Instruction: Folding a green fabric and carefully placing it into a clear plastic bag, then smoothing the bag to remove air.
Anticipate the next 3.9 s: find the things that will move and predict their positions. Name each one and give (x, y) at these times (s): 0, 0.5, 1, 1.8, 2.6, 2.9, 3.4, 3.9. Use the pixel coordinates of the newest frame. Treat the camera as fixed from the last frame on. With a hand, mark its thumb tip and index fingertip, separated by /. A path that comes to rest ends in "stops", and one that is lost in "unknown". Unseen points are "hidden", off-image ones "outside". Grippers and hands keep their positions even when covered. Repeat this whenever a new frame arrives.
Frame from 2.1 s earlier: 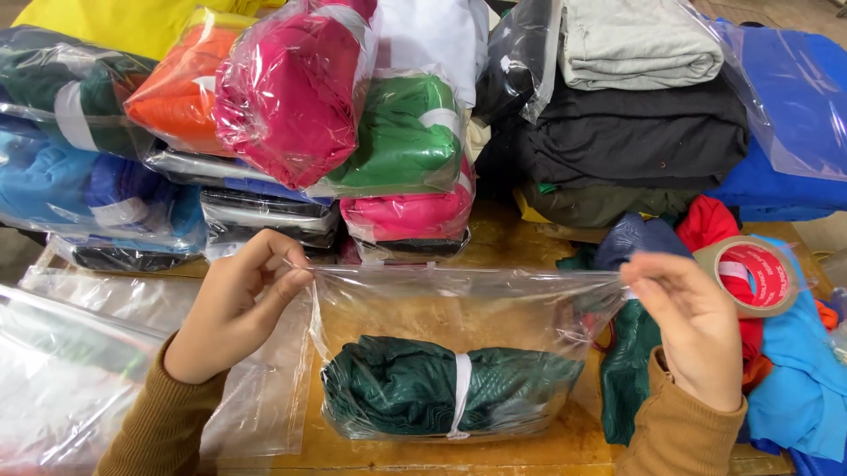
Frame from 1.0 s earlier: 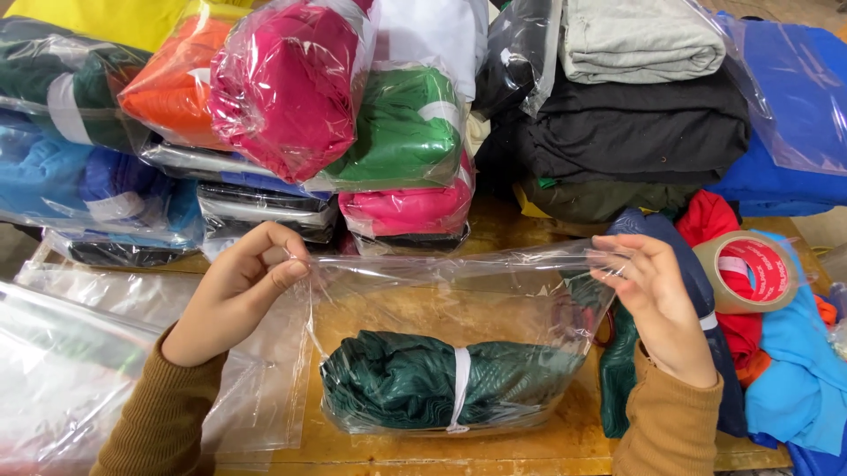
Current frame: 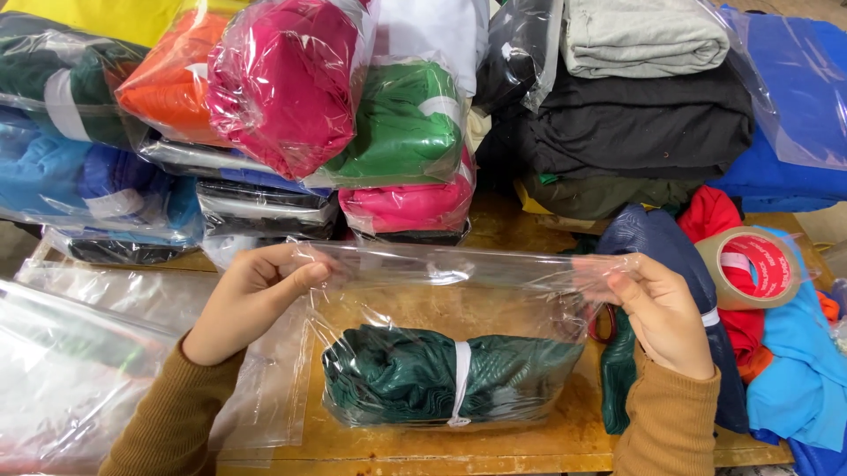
left hand: (326, 268)/(339, 274) (316, 255)/(322, 281) (313, 251)/(331, 263) (327, 243)/(343, 246) (308, 226)/(334, 213) (316, 243)/(329, 210) (323, 257)/(331, 229) (326, 251)/(343, 236)
right hand: (610, 272)/(593, 274) (611, 278)/(614, 267) (615, 274)/(622, 268) (599, 250)/(586, 254) (607, 250)/(594, 249) (607, 251)/(595, 252) (610, 256)/(597, 256) (627, 263)/(597, 235)

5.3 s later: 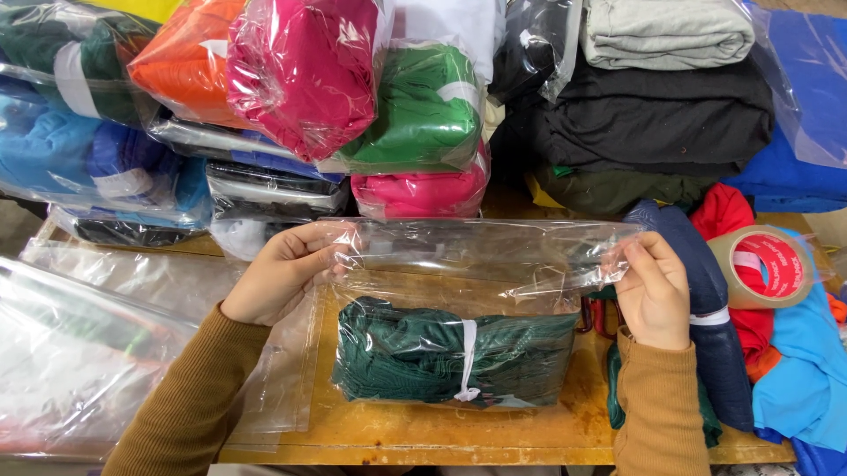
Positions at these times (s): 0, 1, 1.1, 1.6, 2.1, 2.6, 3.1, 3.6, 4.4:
left hand: (345, 247)/(358, 229) (337, 252)/(353, 222) (335, 251)/(353, 222) (345, 272)/(359, 224) (345, 241)/(350, 245) (334, 249)/(355, 247) (362, 243)/(375, 242) (348, 267)/(367, 278) (410, 341)/(379, 263)
right hand: (634, 247)/(628, 243) (618, 251)/(617, 250) (622, 251)/(620, 252) (624, 253)/(617, 258) (599, 258)/(602, 249) (619, 271)/(613, 259) (586, 250)/(582, 246) (565, 275)/(563, 281) (553, 303)/(554, 261)

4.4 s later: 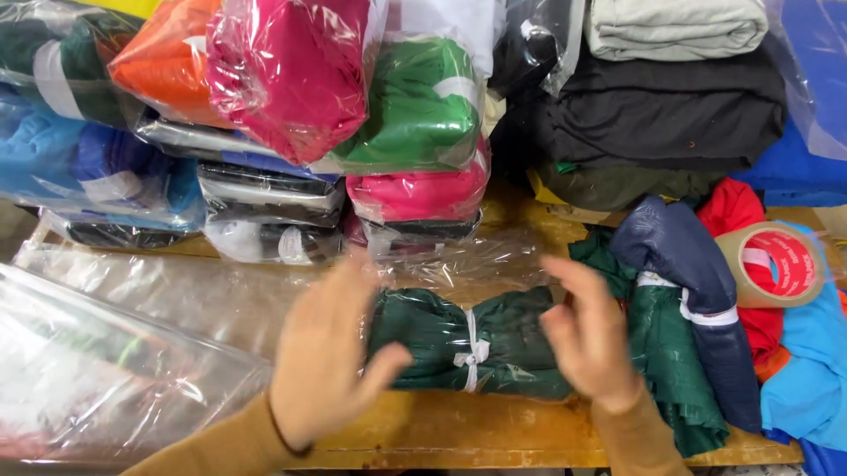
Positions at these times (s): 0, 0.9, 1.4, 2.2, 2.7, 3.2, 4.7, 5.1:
clear plastic bag with dark green fabric bundle: (461, 325) (443, 360) (441, 361) (447, 351) (446, 359) (450, 363) stops
left hand: (406, 352)/(373, 270) (453, 375)/(443, 302) (447, 360)/(442, 309) (414, 328)/(436, 305) (412, 328)/(434, 306) (358, 282)/(357, 267) (404, 382)/(417, 348) (378, 296)/(337, 292)
right hand: (554, 309)/(555, 265) (442, 372)/(425, 325) (441, 364)/(426, 323) (455, 332)/(429, 311) (459, 326)/(432, 302) (532, 259)/(543, 237) (481, 352)/(473, 358) (542, 271)/(551, 282)

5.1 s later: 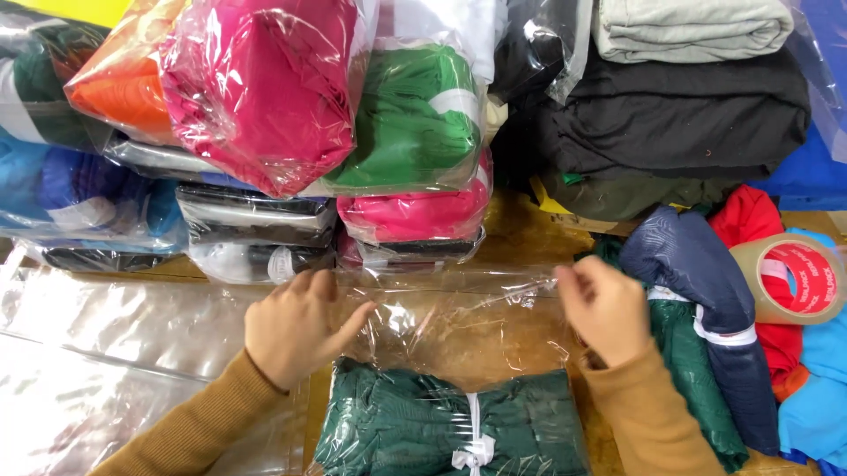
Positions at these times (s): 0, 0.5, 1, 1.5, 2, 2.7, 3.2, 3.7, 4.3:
clear plastic bag with dark green fabric bundle: (450, 390) (452, 388) (453, 390) (453, 393) (455, 388) (454, 390) (449, 403) (446, 408) (445, 409)
left hand: (374, 312)/(331, 308) (350, 315)/(340, 315) (346, 319)/(354, 322) (379, 368)/(402, 357) (406, 392)/(440, 365) (424, 392)/(448, 383) (419, 418)/(454, 351) (424, 446)/(448, 389) (420, 416)/(445, 382)
right hand: (547, 281)/(556, 292) (592, 283)/(593, 277) (643, 313)/(639, 331) (596, 327)/(557, 311) (498, 418)/(447, 374) (484, 382)/(454, 377) (505, 412)/(470, 373) outside/(444, 411) (488, 450)/(438, 413)

